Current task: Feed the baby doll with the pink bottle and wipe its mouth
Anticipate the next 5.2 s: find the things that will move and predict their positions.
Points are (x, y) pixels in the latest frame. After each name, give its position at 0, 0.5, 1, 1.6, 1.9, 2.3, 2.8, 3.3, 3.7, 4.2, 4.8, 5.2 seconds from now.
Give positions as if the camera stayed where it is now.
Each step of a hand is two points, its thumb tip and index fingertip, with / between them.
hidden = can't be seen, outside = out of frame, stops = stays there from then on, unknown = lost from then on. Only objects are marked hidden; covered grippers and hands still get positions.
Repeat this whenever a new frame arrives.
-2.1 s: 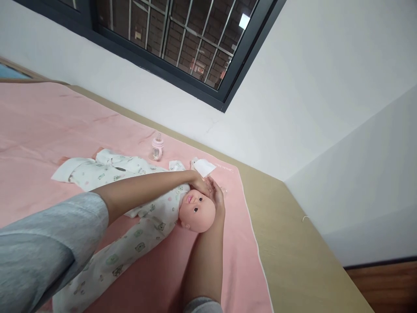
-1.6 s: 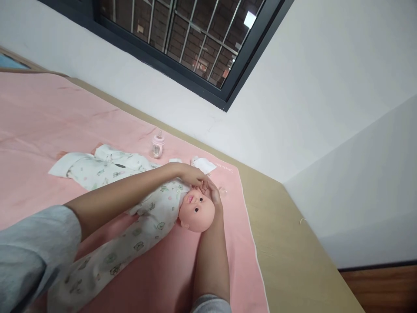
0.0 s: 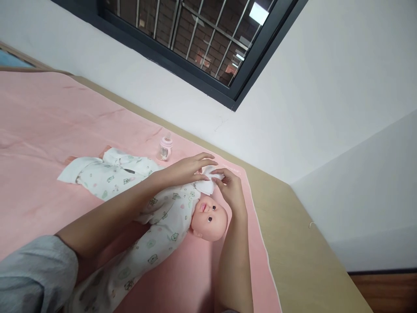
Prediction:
white tissue: (207, 181) (205, 182) (207, 181) (202, 191) (202, 193) (199, 195) (198, 196) (198, 198) (197, 201) (198, 205) (200, 205) (204, 199)
left hand: (209, 176)/(217, 167) (203, 185)/(202, 180) (218, 183)/(216, 180) (203, 191)/(197, 192) (200, 191)/(200, 198) (192, 189)/(200, 199) (188, 188)/(196, 199) (188, 191)/(196, 201) (187, 194)/(192, 206) (189, 197)/(191, 208) (190, 196)/(193, 204) (194, 192)/(203, 201)
right hand: (214, 177)/(211, 173) (217, 182)/(205, 183) (213, 177)/(214, 174) (215, 184)/(214, 184) stops

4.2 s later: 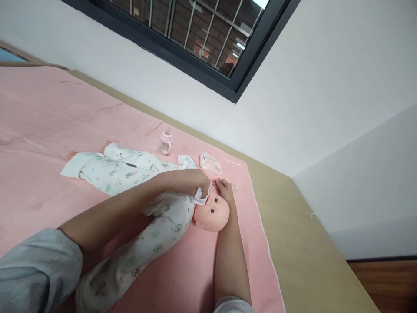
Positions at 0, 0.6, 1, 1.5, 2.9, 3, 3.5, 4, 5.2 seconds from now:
white tissue: (200, 197) (202, 197) (206, 192) (206, 194) (203, 191) (204, 191) (200, 193) (201, 198) (207, 192)
left hand: (191, 190)/(194, 200) (192, 189)/(196, 196) (196, 185)/(205, 194) (194, 186)/(204, 198) (191, 183)/(201, 194) (191, 183)/(200, 194) (187, 184)/(197, 195) (190, 190)/(197, 201) (195, 185)/(205, 197)

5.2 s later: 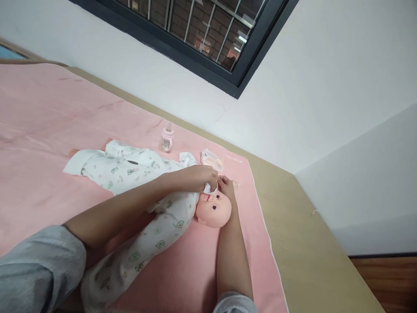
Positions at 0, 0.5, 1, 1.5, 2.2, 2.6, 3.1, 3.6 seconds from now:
white tissue: (208, 189) (208, 193) (204, 198) (201, 172) (194, 164) (220, 165) (214, 156) (212, 158)
left hand: (197, 182)/(207, 193) (197, 185)/(205, 198) (191, 187)/(201, 203) (190, 170)/(197, 178) (169, 134)/(175, 134) (139, 118)/(145, 116) (140, 130)/(146, 121) (142, 137)/(144, 128)
right hand: (217, 176)/(216, 178) (217, 177)/(216, 178) (217, 177)/(216, 178) (208, 177)/(207, 162) (208, 166)/(213, 163) (226, 165)/(225, 162) (220, 153)/(218, 150) (220, 157)/(219, 154)

